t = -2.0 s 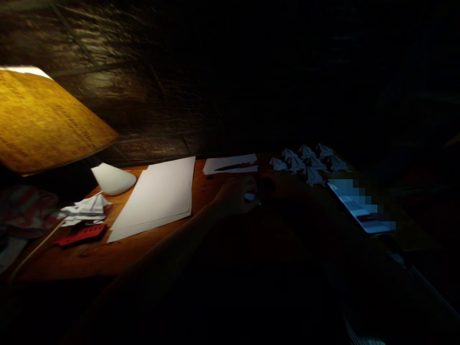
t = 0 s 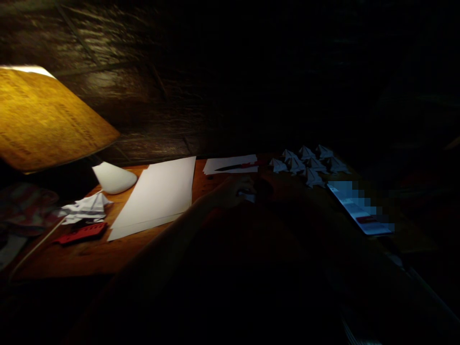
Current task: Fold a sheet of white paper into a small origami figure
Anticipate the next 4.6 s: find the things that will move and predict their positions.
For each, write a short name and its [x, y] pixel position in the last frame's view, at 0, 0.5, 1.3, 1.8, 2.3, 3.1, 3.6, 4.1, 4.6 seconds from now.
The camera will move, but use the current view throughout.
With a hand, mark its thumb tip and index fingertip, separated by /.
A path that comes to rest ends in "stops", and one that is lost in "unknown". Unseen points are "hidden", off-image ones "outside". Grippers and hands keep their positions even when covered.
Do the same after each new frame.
left hand: [242, 196]/[256, 196] [240, 194]/[257, 196] [255, 202]/[255, 198] [255, 204]/[256, 195] [254, 205]/[255, 197] [255, 205]/[255, 195] [254, 204]/[255, 197] [256, 204]/[255, 197] [253, 195]/[254, 193]
right hand: [262, 200]/[258, 185] [261, 200]/[258, 186] [267, 197]/[257, 185] [266, 191]/[259, 185] [270, 193]/[259, 186] [269, 192]/[259, 188] [265, 187]/[260, 188] [263, 186]/[258, 187] [261, 192]/[257, 183]

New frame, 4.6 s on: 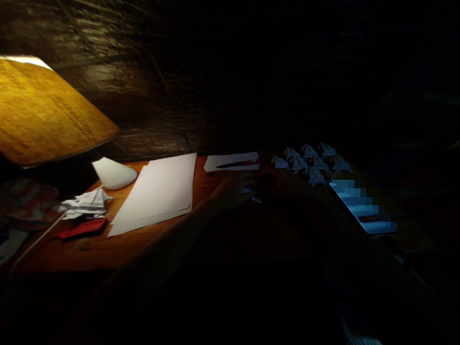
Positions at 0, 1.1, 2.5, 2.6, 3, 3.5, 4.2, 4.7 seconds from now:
right hand: [263, 190]/[258, 181] [262, 195]/[260, 193] [264, 194]/[259, 191] [263, 195]/[258, 188] [263, 195]/[257, 187] [264, 194]/[260, 189] [264, 195]/[261, 190] [265, 196]/[258, 187]

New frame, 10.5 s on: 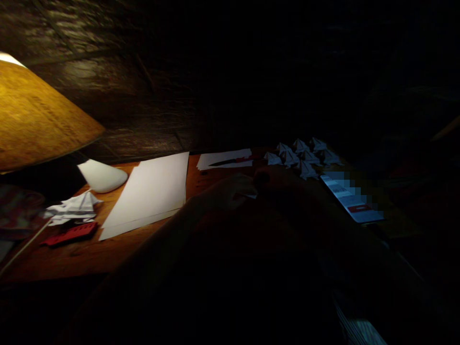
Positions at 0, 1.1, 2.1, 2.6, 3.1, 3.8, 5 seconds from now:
left hand: [242, 198]/[257, 197] [242, 198]/[258, 198] [242, 198]/[256, 200] [242, 199]/[256, 200] [242, 197]/[256, 199] [242, 198]/[256, 199] [236, 191]/[248, 190]

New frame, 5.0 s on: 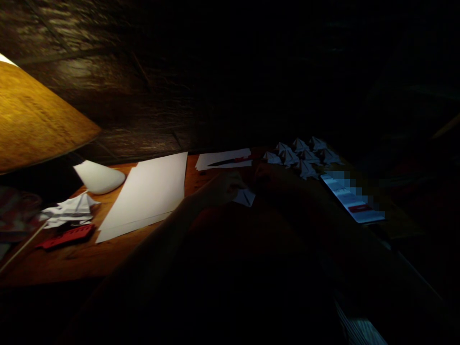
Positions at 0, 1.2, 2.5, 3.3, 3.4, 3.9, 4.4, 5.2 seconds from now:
small folded white paper: [245, 196] [255, 197] stops
left hand: [236, 191]/[247, 191] [250, 197]/[253, 198] [250, 200]/[265, 194] stops
right hand: [260, 184]/[253, 186] [258, 180]/[256, 180] [262, 179]/[262, 181] [257, 178]/[262, 180] [257, 178]/[263, 179] [257, 178]/[263, 178] [261, 180]/[258, 180] [258, 180]/[258, 176]

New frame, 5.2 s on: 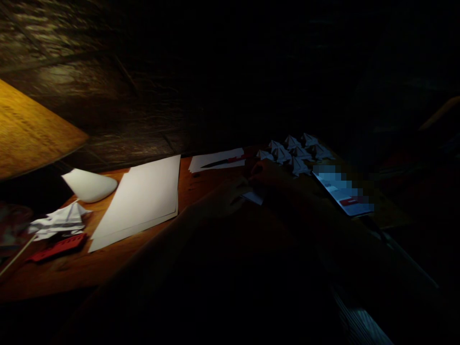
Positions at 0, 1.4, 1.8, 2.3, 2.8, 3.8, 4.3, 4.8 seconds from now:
left hand: [244, 200]/[255, 193] [241, 200]/[255, 189] [241, 199]/[255, 188] [241, 199]/[257, 185] [240, 199]/[256, 186] [241, 198]/[257, 186] [240, 198]/[255, 187] [239, 198]/[249, 179]

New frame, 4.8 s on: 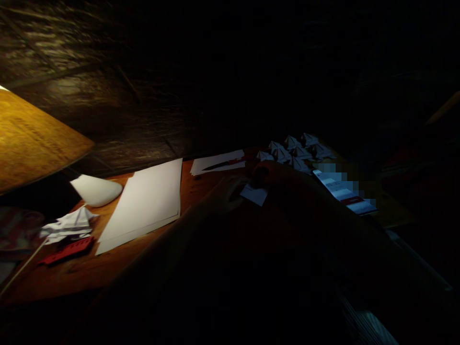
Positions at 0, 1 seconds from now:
left hand: [239, 200]/[250, 181] [247, 196]/[253, 192]

